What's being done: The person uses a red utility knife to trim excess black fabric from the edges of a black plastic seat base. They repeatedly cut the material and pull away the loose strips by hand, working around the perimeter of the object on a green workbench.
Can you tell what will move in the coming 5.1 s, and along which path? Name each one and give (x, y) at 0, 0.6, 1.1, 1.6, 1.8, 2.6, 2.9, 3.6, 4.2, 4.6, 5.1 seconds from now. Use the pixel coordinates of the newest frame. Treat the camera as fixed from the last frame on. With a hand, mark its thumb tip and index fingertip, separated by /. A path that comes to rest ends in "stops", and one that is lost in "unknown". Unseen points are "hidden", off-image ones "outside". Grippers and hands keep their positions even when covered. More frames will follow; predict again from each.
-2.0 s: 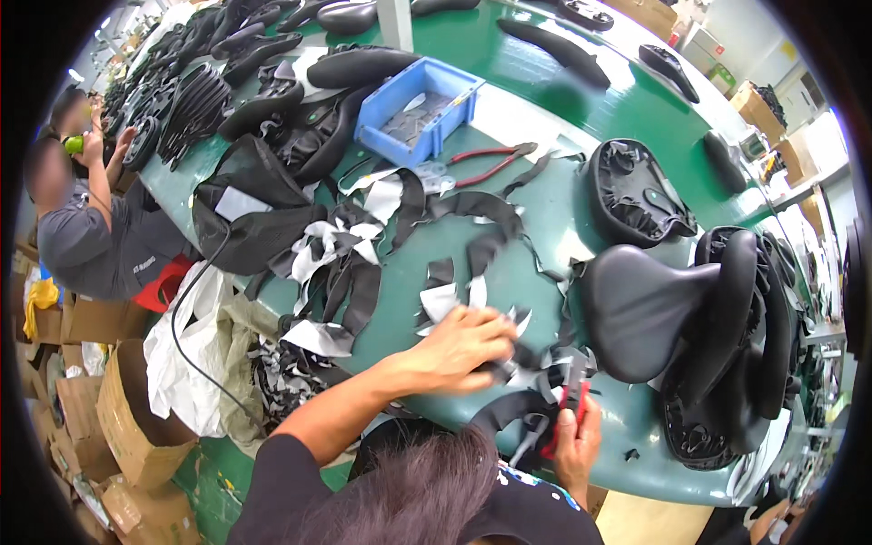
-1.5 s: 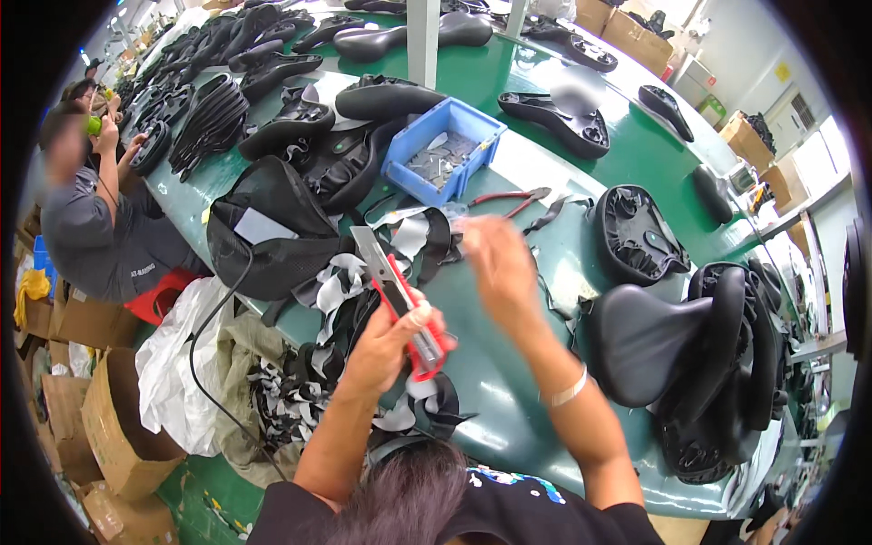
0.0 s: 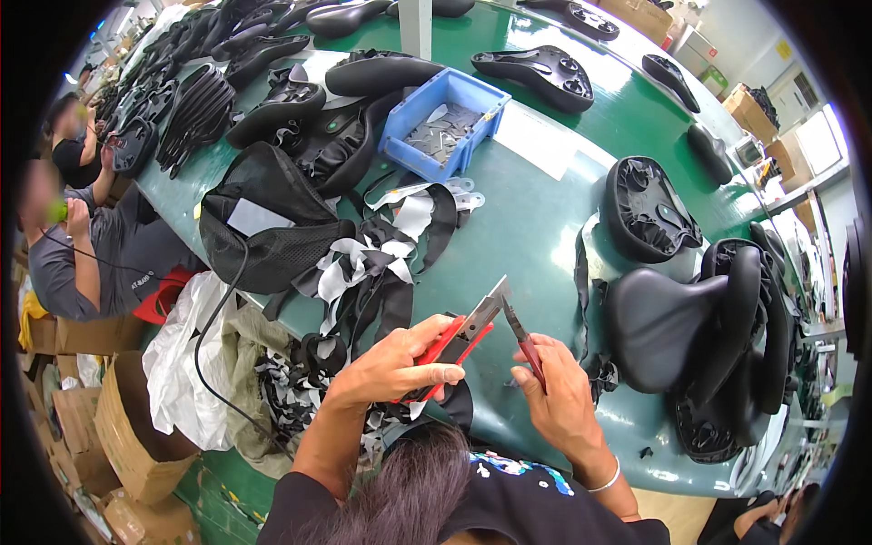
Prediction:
red utility knife: (458, 343) (428, 326) (468, 210) (695, 139) (696, 148) (521, 341) (586, 387) (573, 381) (634, 307) (615, 354) (584, 371)
red-handled cutting pliers: (525, 343) (514, 279) (529, 227) (538, 192) stops
black bicycle saddle: (708, 153) (708, 153) (708, 153) (708, 153) (686, 129) (577, 232) (514, 339) (512, 338) (506, 361) (517, 362) (542, 360)
left hand: (464, 375)/(470, 327) (443, 345)/(455, 307) (472, 201)/(477, 182) (553, 244)/(550, 258) (538, 256)/(534, 268) (497, 179)/(531, 201) (498, 277)/(497, 265) (510, 279)/(500, 264) (455, 322)/(430, 279) (553, 323)/(533, 328) (540, 280)/(543, 281)
right hand: (513, 371)/(526, 352) (506, 295)/(509, 309) (504, 180)/(509, 167) (687, 123)/(695, 129) (690, 132)/(693, 142) (562, 320)/(556, 305) (561, 420)/(576, 375) (573, 411)/(581, 374) (601, 325)/(622, 291) (609, 366)/(623, 330) (583, 394)/(602, 356)

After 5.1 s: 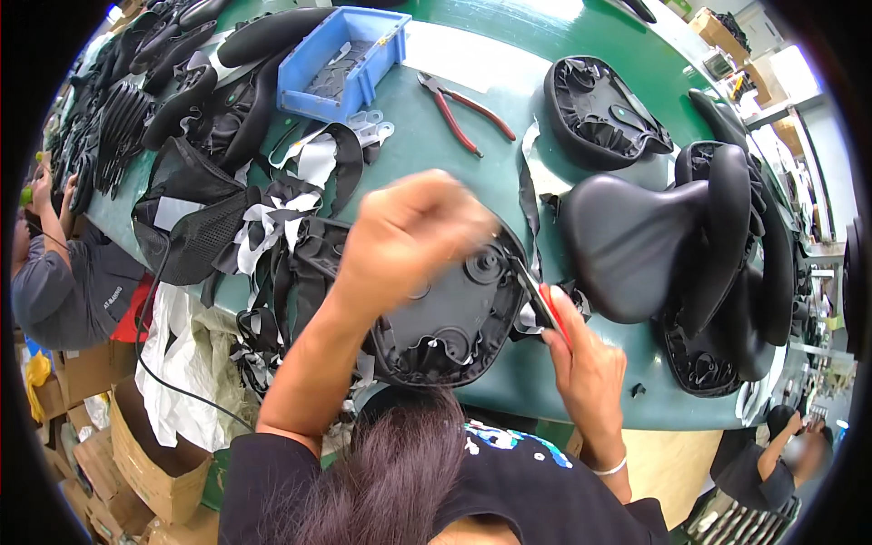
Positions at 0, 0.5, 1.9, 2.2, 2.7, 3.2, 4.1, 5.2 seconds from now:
red utility knife: (544, 305) (546, 227) (638, 297) (666, 117) (596, 143) (559, 274) (611, 230) (543, 305)
black bicycle saddle: (433, 302) (450, 266) (470, 312) (489, 19) outside stops
black bicycle saddle with green sticker: (602, 113) (602, 113) (602, 113) (602, 113) (491, 181) (445, 272) (438, 302) (443, 266)
left hand: (446, 199)/(452, 200) (384, 142)/(438, 173) (471, 234)/(455, 208) (418, 94)/(422, 95) (393, 121)/(433, 139) (485, 186)/(470, 180) (394, 260)/(367, 215) (428, 108)/(440, 132)
right hand: (548, 333)/(562, 285) (570, 268)/(550, 225) (613, 312)/(633, 288) (662, 139)/(673, 136) (580, 175)/(591, 147) (582, 306)/(561, 270) (571, 260)/(584, 228) (559, 328)/(558, 278)

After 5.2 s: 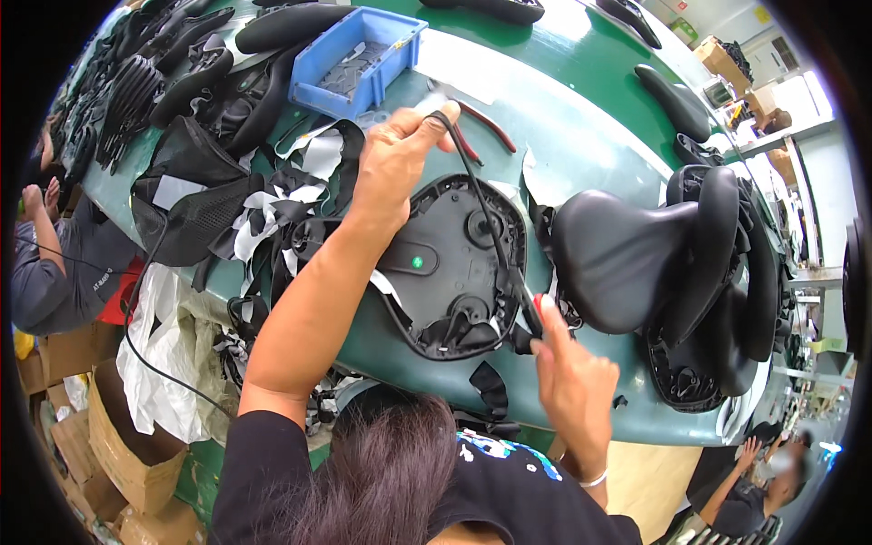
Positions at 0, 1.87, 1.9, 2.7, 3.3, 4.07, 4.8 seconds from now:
red utility knife: (534, 311) (542, 252) (548, 241) (583, 339) (658, 68) (630, 46) (593, 310)
black bicycle saddle with green sticker: (439, 267) (436, 284) (445, 271) (433, 259) (484, 6) stops
black bicycle saddle with green sticker: (673, 102) (673, 102) (673, 102) (673, 102) (673, 102) outside (457, 264)
left hand: (439, 113)/(448, 137) (403, 228)/(367, 223) (442, 256)/(399, 248) (408, 239)/(393, 240) (504, 113)/(503, 119) (515, 158)/(511, 161) (445, 196)/(444, 186)
right hand: (548, 334)/(550, 285) (510, 276)/(547, 226) (514, 264)/(551, 216) (556, 355)/(568, 317) (640, 56)/(646, 59) (617, 34)/(626, 36) (576, 327)/(593, 285)

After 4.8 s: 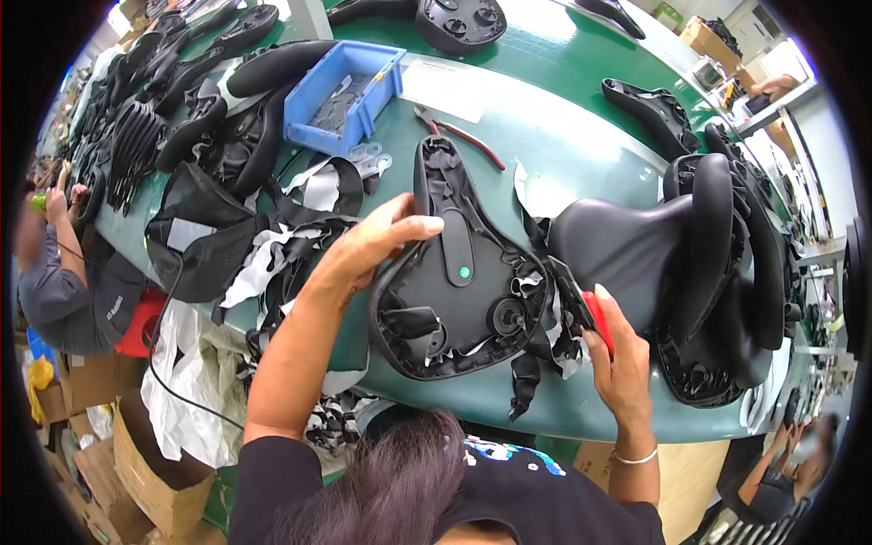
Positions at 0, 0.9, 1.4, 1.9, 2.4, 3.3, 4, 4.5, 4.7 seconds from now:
red utility knife: (593, 316) (544, 293) (559, 292) (535, 333) (532, 307) (580, 315) (534, 319) (548, 320) (561, 270)
black bicycle saddle with green sticker: (456, 283) (427, 323) (428, 333) (431, 322) (425, 323) (442, 321) (460, 316) (446, 282) (453, 294)
left hand: (436, 221)/(438, 209) (391, 289)/(385, 260) (493, 292)/(474, 289) (453, 232)/(452, 246) (496, 284)/(473, 286) (515, 277)/(502, 277) (513, 228)/(515, 238) (441, 176)/(426, 199) (404, 180)/(416, 228)
right hand: (578, 334)/(589, 291) (532, 320)/(558, 267) (543, 324)/(553, 265) (547, 375)/(546, 328) (543, 340)/(537, 294) (576, 332)/(583, 293) (536, 352)/(543, 301) (565, 343)/(559, 297) (579, 299)/(562, 264)

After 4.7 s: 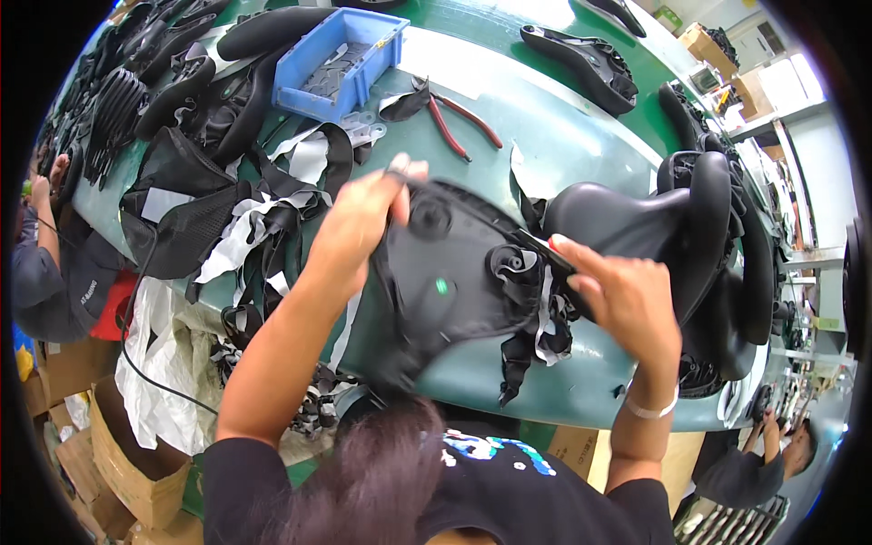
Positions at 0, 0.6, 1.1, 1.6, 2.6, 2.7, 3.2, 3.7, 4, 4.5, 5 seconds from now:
red utility knife: (556, 253) (538, 304) (603, 328) (630, 91) (594, 264) (551, 272) (535, 264) (522, 353) (497, 238) (562, 287) (525, 337)
black bicycle saddle with green sticker: (450, 272) (440, 332) (428, 328) outside stops
black bicycle saddle with green sticker: (585, 68) (585, 68) (585, 68) (576, 54) (474, 187) (452, 230) (421, 256) (403, 291) (401, 301) (430, 316) (434, 317)
left hand: (401, 151)/(410, 203) (473, 277)/(456, 260) (427, 254)/(407, 239) (465, 270)/(473, 260) (423, 178)/(410, 145) (398, 219)/(398, 192) (415, 211)/(406, 176) (367, 265)/(365, 237) (368, 287)/(345, 252) (485, 301)/(467, 292) (476, 250)/(471, 274)
right hand: (573, 284)/(557, 247) (562, 342)/(551, 293) (585, 335)/(599, 299) (615, 81)/(622, 88) (580, 273)/(584, 253) (548, 281)/(550, 257) (558, 290)/(532, 252) (525, 379)/(534, 333) (491, 266)/(506, 219) (551, 308)/(558, 258) (526, 372)/(539, 322)

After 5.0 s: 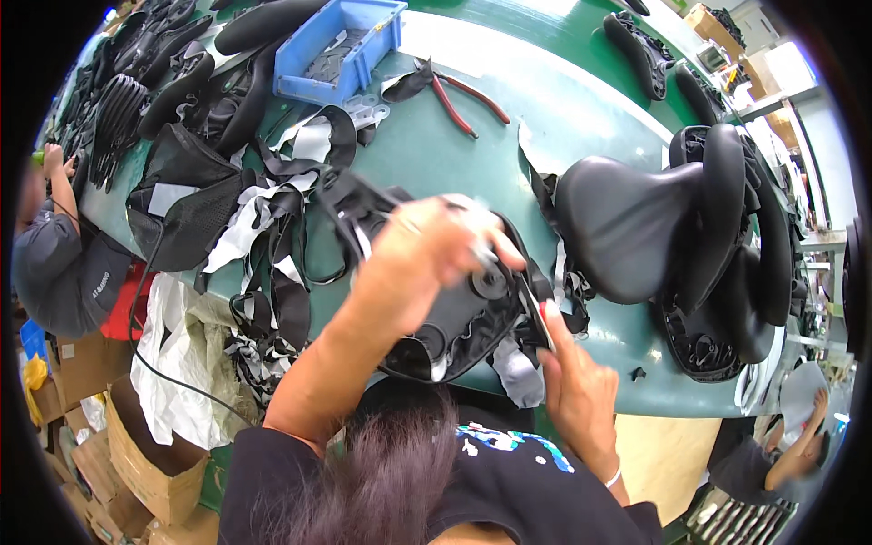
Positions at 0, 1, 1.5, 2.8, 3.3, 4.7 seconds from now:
red utility knife: (537, 316) (531, 284) (551, 218) (674, 195) (612, 47) (536, 287)
black bicycle saddle with green sticker: (436, 293) (435, 247) (454, 275) (461, 159) outside hidden
black bicycle saddle with green sticker: (638, 52) (638, 52) (638, 52) (638, 52) (591, 17) (428, 244)
left hand: (478, 222)/(474, 247) (460, 115)/(452, 141) (204, 265)/(260, 326) (421, 132)/(420, 140) (488, 135)/(469, 148) (414, 175)/(412, 180)
right hand: (539, 354)/(550, 299) (542, 320)/(548, 265) (591, 231)/(550, 204) (647, 201)/(665, 182) (594, 58)/(613, 59) (547, 329)/(544, 282)

